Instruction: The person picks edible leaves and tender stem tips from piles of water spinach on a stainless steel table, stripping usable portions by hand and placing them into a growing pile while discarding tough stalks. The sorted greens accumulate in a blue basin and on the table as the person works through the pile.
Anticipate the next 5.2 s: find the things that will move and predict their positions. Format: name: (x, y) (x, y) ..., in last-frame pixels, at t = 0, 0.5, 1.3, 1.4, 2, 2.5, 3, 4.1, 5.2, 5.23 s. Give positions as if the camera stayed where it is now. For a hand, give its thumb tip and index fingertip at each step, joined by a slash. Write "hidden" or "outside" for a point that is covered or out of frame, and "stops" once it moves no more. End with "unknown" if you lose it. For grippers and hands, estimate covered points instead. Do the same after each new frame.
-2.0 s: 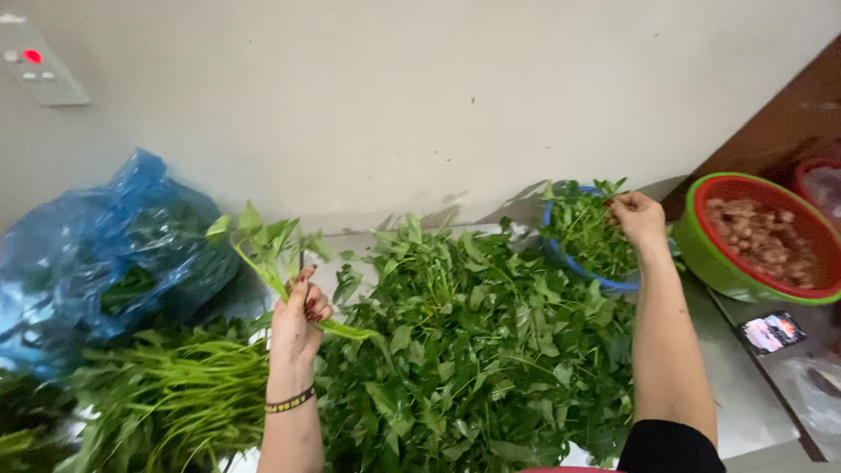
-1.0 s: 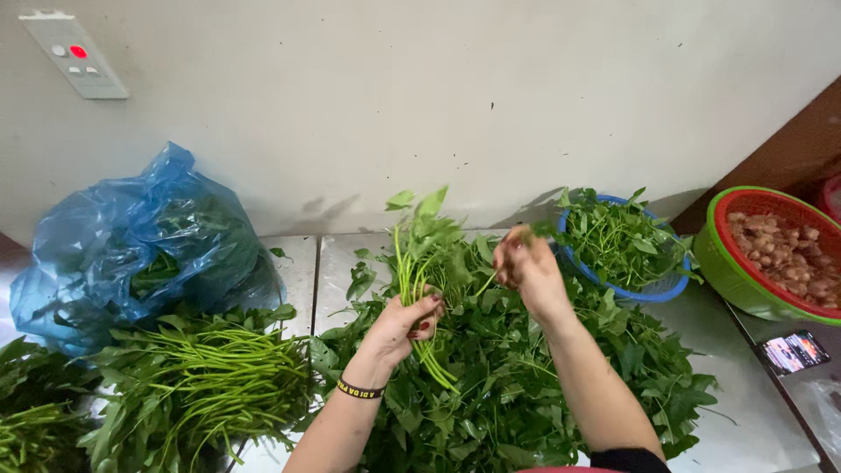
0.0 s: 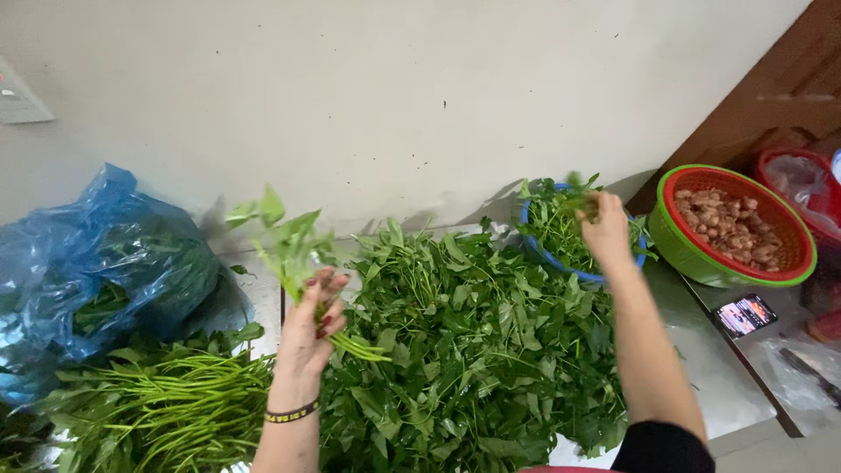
bunch of water spinach stems: (300, 276) (276, 279) (287, 285) (282, 286) (290, 283) (364, 275) (325, 273) (260, 288) (258, 284) (254, 284)
water spinach sprig: hidden hidden (450, 240) (522, 206) hidden hidden hidden hidden hidden hidden
left hand: (313, 281)/(332, 275) (297, 279)/(309, 271) (311, 288)/(321, 285) (307, 290)/(317, 285) (316, 288)/(326, 282) (391, 300)/(385, 294) (350, 289)/(352, 283) (289, 292)/(292, 283) stops
right hand: (581, 214)/(587, 203) (423, 290)/(419, 288) (490, 267)/(487, 263) (543, 243)/(548, 234) (408, 290)/(414, 286) (400, 313)/(404, 308) (380, 376)/(387, 365) (417, 297)/(411, 291) (389, 322)/(391, 318) (388, 320)/(389, 318)

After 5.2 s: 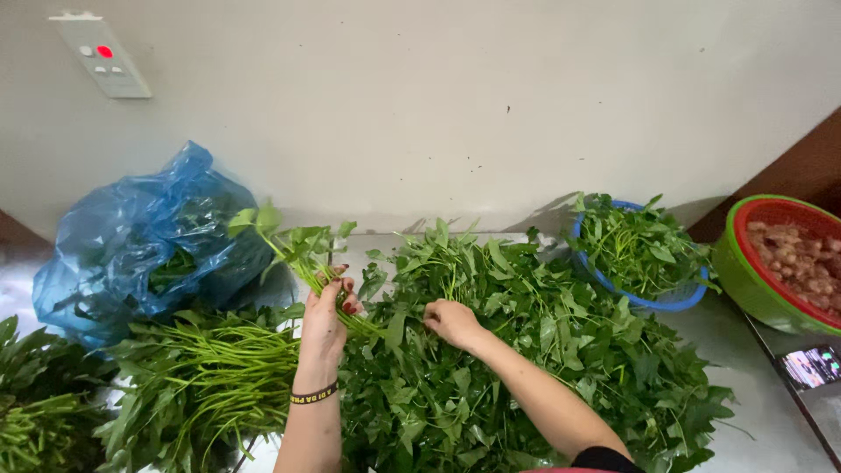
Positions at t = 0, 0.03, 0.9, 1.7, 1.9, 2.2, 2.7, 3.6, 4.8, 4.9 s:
bunch of water spinach stems: (309, 269) (305, 269) (313, 270) (345, 281) (377, 281) (379, 280) (368, 272) (323, 266) (377, 268) (377, 269)
water spinach stalk: hidden hidden (440, 343) (414, 302) (404, 314) (407, 316) hidden hidden hidden hidden
left hand: (338, 279)/(342, 270) (336, 279)/(340, 269) (338, 279)/(343, 268) (363, 286)/(372, 287) (385, 291)/(392, 289) (386, 292)/(396, 289) (397, 292)/(396, 293) (340, 274)/(347, 278) (400, 283)/(405, 283) (400, 289)/(405, 285)
right hand: (424, 323)/(426, 320) (424, 322)/(425, 319) (456, 337)/(450, 336) (427, 315)/(427, 315) (421, 332)/(420, 329) (419, 328)/(418, 325) (412, 289)/(413, 284) (464, 280)/(463, 276) (420, 316)/(429, 310) (419, 321)/(425, 314)

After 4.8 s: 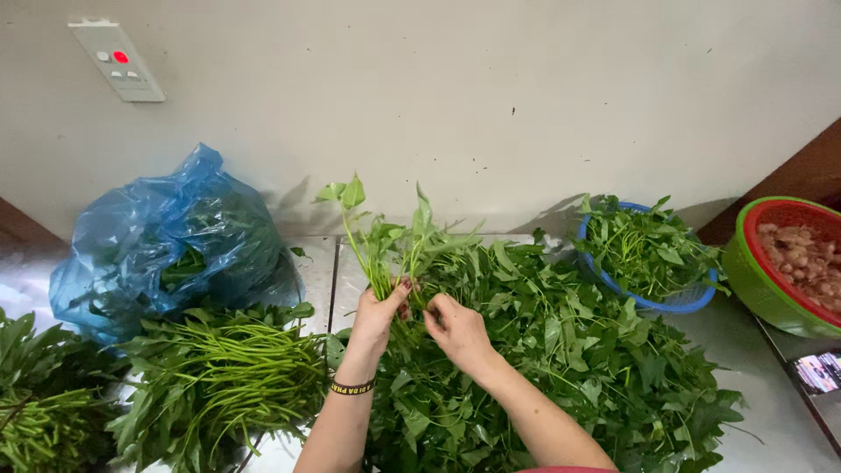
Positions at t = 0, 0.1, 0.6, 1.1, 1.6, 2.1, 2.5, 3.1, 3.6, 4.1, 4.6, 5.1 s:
bunch of water spinach stems: (382, 269) (382, 270) (373, 273) (367, 270) (296, 268) (302, 270) (383, 269) (369, 268) (389, 269) (333, 269) (398, 275) (340, 267)
left hand: (405, 284)/(410, 284) (404, 290)/(410, 287) (392, 285)/(399, 286) (379, 289)/(388, 292) (318, 276)/(322, 276) (327, 275)/(333, 275) (411, 293)/(415, 287) (397, 282)/(396, 279) (414, 291)/(413, 288) (360, 276)/(361, 275) (425, 300)/(421, 286) (371, 279)/(370, 280)
right hand: (424, 317)/(433, 311) (423, 322)/(430, 315) (420, 316)/(425, 309) (408, 320)/(405, 324) (407, 394)/(408, 367) (451, 293)/(456, 292) (460, 278)/(463, 280) (425, 316)/(428, 315) (440, 299)/(439, 297) (426, 300)/(423, 297) (450, 289)/(448, 288) (458, 283)/(456, 290)

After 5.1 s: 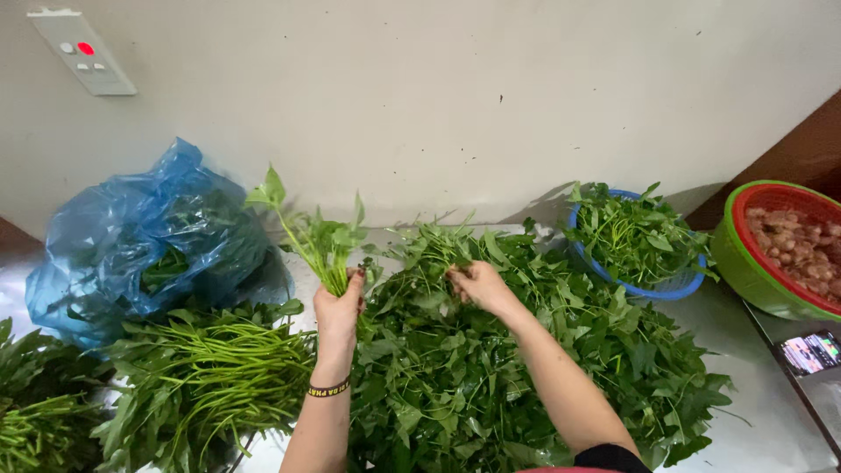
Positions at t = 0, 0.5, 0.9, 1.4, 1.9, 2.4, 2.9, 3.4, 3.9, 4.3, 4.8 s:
bunch of water spinach stems: (328, 263) (319, 265) (395, 264) (342, 260) (320, 265) (316, 269) (328, 265) (340, 265) (359, 264) (342, 258) (349, 255)
left hand: (360, 274)/(360, 274) (348, 276)/(350, 274) (417, 292)/(413, 284) (363, 278)/(363, 278) (342, 275)/(348, 271) (338, 276)/(344, 273) (351, 272)/(354, 270) (365, 272)/(370, 272) (387, 279)/(386, 273) (366, 263)/(367, 262) (365, 273)/(371, 268)
right hand: (450, 274)/(448, 281) (418, 276)/(418, 276) (437, 262)/(432, 264) (617, 225)/(634, 215) (433, 290)/(434, 288) (430, 288)/(429, 287) (432, 284)/(432, 281) (423, 276)/(431, 272) (406, 292)/(408, 287) (407, 324)/(411, 319) (391, 304)/(392, 306)

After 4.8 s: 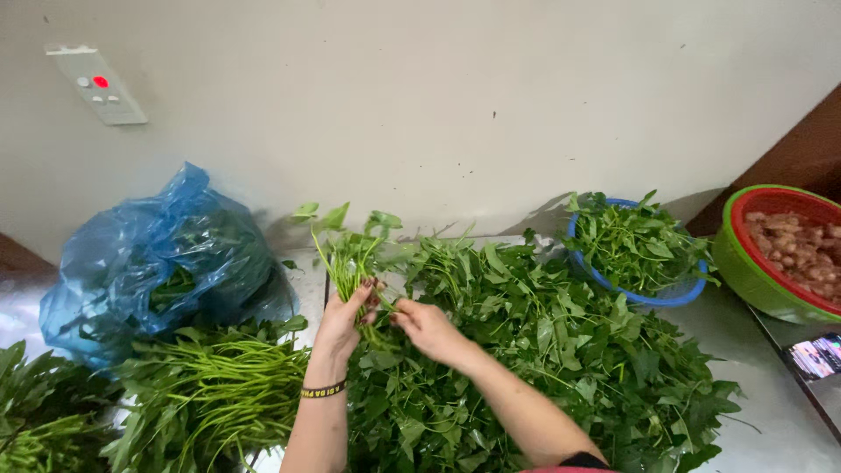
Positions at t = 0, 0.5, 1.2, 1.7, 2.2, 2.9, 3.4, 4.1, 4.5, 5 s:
bunch of water spinach stems: (350, 272) (298, 278) (294, 290) (294, 283) (314, 283) (377, 282) (376, 274) (284, 290) (301, 287) (394, 293)
left hand: (366, 289)/(371, 284) (316, 284)/(321, 289) (313, 287)/(319, 286) (319, 287)/(323, 279) (341, 290)/(342, 285) (395, 290)/(395, 289) (403, 303)/(401, 295) (298, 280)/(307, 287) (327, 283)/(328, 284) (419, 311)/(420, 306)
right hand: (392, 319)/(393, 321) (453, 311)/(471, 292) (482, 301)/(495, 284) (466, 285)/(475, 284) (459, 294)/(462, 300) (418, 325)/(421, 327) (412, 284)/(412, 283) (460, 296)/(476, 301) (474, 285)/(474, 293) (456, 333)/(455, 327)

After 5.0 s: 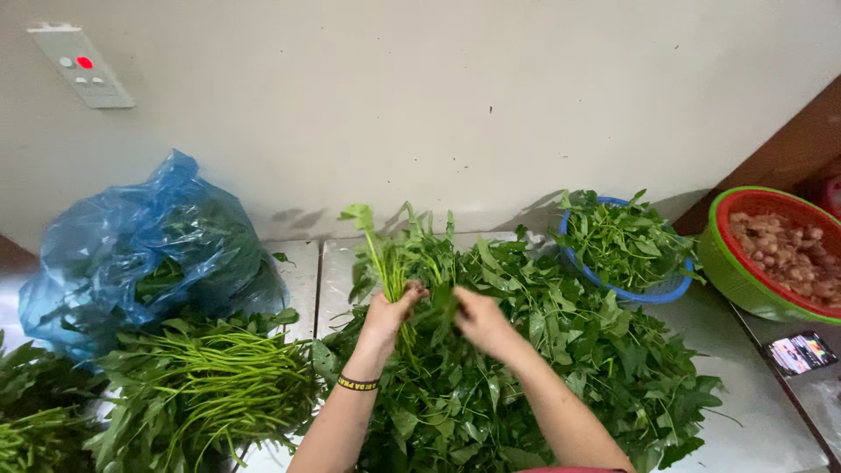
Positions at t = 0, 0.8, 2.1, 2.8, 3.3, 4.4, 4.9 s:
bunch of water spinach stems: (392, 273) (334, 272) (287, 288) (384, 271) (375, 256) (334, 225) (380, 207)
left hand: (415, 291)/(416, 286) (356, 286)/(364, 289) (318, 289)/(319, 271) (414, 291)/(420, 283) (398, 272)/(402, 271) (358, 221)/(360, 219) (401, 208)/(405, 208)
right hand: (450, 311)/(449, 306) (408, 356)/(404, 341) (437, 291)/(453, 291) (454, 296)/(456, 301) (442, 279)/(438, 276) (439, 265)/(441, 267) (464, 222)/(466, 224)

